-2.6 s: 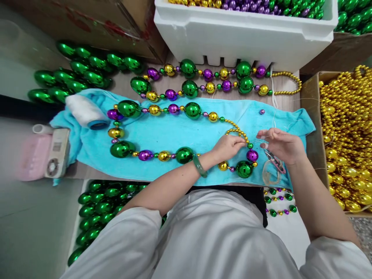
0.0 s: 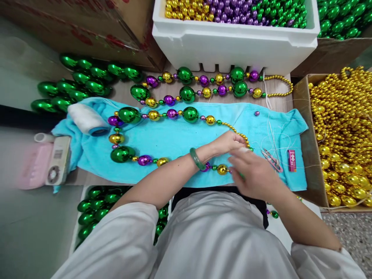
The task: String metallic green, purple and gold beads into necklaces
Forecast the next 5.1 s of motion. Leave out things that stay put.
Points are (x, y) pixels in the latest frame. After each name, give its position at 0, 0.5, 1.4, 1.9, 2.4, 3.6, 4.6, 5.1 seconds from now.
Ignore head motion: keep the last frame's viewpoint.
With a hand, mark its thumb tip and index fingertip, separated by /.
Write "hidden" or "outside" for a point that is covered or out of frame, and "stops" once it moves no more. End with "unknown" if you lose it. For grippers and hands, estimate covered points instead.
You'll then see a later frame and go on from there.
left hand: (246, 149)/(245, 152) (248, 149)/(248, 152) (241, 146)/(242, 149) (239, 146)/(242, 148) (241, 131)/(240, 128) (247, 141)/(246, 144) (248, 135)/(248, 139) (246, 142)/(245, 146)
right hand: (234, 169)/(229, 166) (245, 156)/(243, 154) (260, 131)/(260, 138) (249, 137)/(252, 139) (244, 139)/(244, 139) (267, 127)/(267, 123) (251, 144)/(247, 144) (252, 145)/(249, 145)

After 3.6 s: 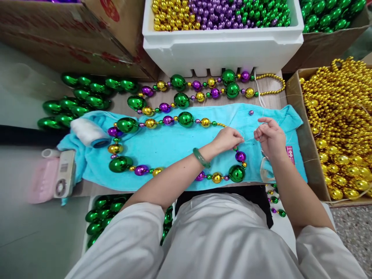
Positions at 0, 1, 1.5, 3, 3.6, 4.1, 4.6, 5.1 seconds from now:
left hand: (243, 141)/(243, 144) (244, 135)/(244, 139) (243, 142)/(242, 147) (239, 148)/(244, 147) (241, 141)/(243, 143) (243, 142)/(245, 142) (240, 142)/(242, 140) (240, 144)/(245, 141)
right hand: (261, 126)/(261, 121) (248, 144)/(244, 144) (249, 145)/(246, 145) (243, 142)/(241, 143) (245, 139)/(244, 141) (246, 141)/(245, 140) (243, 148)/(244, 149) (246, 143)/(239, 141)

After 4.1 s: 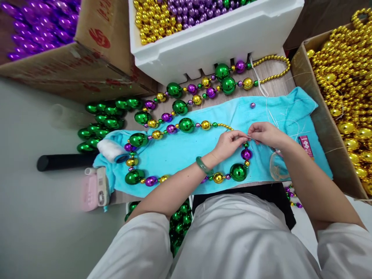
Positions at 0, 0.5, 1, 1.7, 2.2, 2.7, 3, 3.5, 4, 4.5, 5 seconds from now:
left hand: (246, 139)/(249, 139) (244, 140)/(245, 137) (243, 142)/(249, 138) (235, 141)/(236, 141) (237, 143)/(238, 143) (239, 142)/(239, 143) (239, 143)/(240, 143) (238, 142)/(240, 144) (243, 130)/(245, 133) (246, 130)/(246, 135) (243, 140)/(249, 143)
right hand: (249, 137)/(248, 137) (247, 146)/(249, 147) (249, 140)/(243, 139) (263, 140)/(263, 142) (263, 136)/(259, 134) (258, 142)/(259, 144) (260, 135)/(263, 136) (258, 137)/(257, 130) (251, 143)/(252, 141) (265, 131)/(268, 133) (264, 128)/(268, 129)

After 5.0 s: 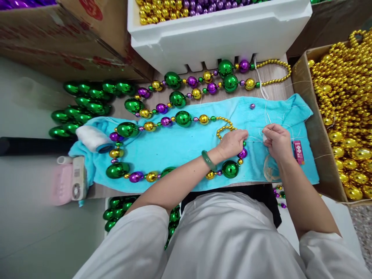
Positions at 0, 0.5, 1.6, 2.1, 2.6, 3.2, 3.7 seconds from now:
left hand: (240, 140)/(245, 143) (244, 134)/(246, 140) (246, 137)/(248, 134) (242, 136)/(252, 134) (238, 134)/(246, 135) (241, 135)/(247, 136) (233, 135)/(235, 138)
right hand: (262, 130)/(266, 131) (268, 128)/(271, 131) (249, 144)/(247, 146) (252, 136)/(247, 134) (245, 137)/(246, 137) (244, 136)/(246, 137) (261, 139)/(263, 142)

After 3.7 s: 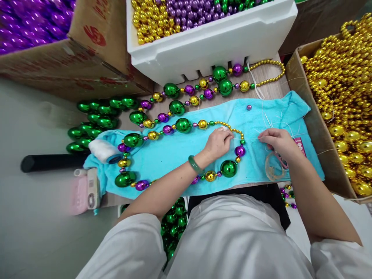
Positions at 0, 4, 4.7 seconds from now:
green, purple and gold bead necklace: (183, 126) (157, 168) (158, 167)
right hand: (260, 139)/(262, 142) (285, 138)/(296, 154) (298, 114)/(298, 135)

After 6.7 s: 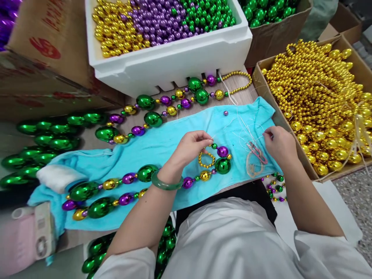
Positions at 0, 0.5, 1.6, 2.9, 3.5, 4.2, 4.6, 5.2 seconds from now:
small scissors with looped handles: (256, 158) (256, 158) (231, 154) (230, 151) (242, 152) (250, 157) stops
pink lighter: (270, 145) (267, 149) (267, 149) (267, 149) (269, 146) (271, 143) (274, 142) (232, 134)
left hand: (215, 142)/(212, 143) (209, 139)/(207, 139) (217, 139)/(217, 141) (218, 138)/(219, 139) (216, 135)/(218, 137) (212, 149)/(211, 146) (213, 146)/(213, 144) (211, 145)/(208, 142)
right hand: (266, 133)/(265, 134) (256, 135)/(257, 137) (225, 146)/(221, 146) (220, 146)/(219, 145) (236, 149)/(234, 143) (270, 145)/(273, 142) (274, 141)/(276, 139) (239, 135)/(241, 130)

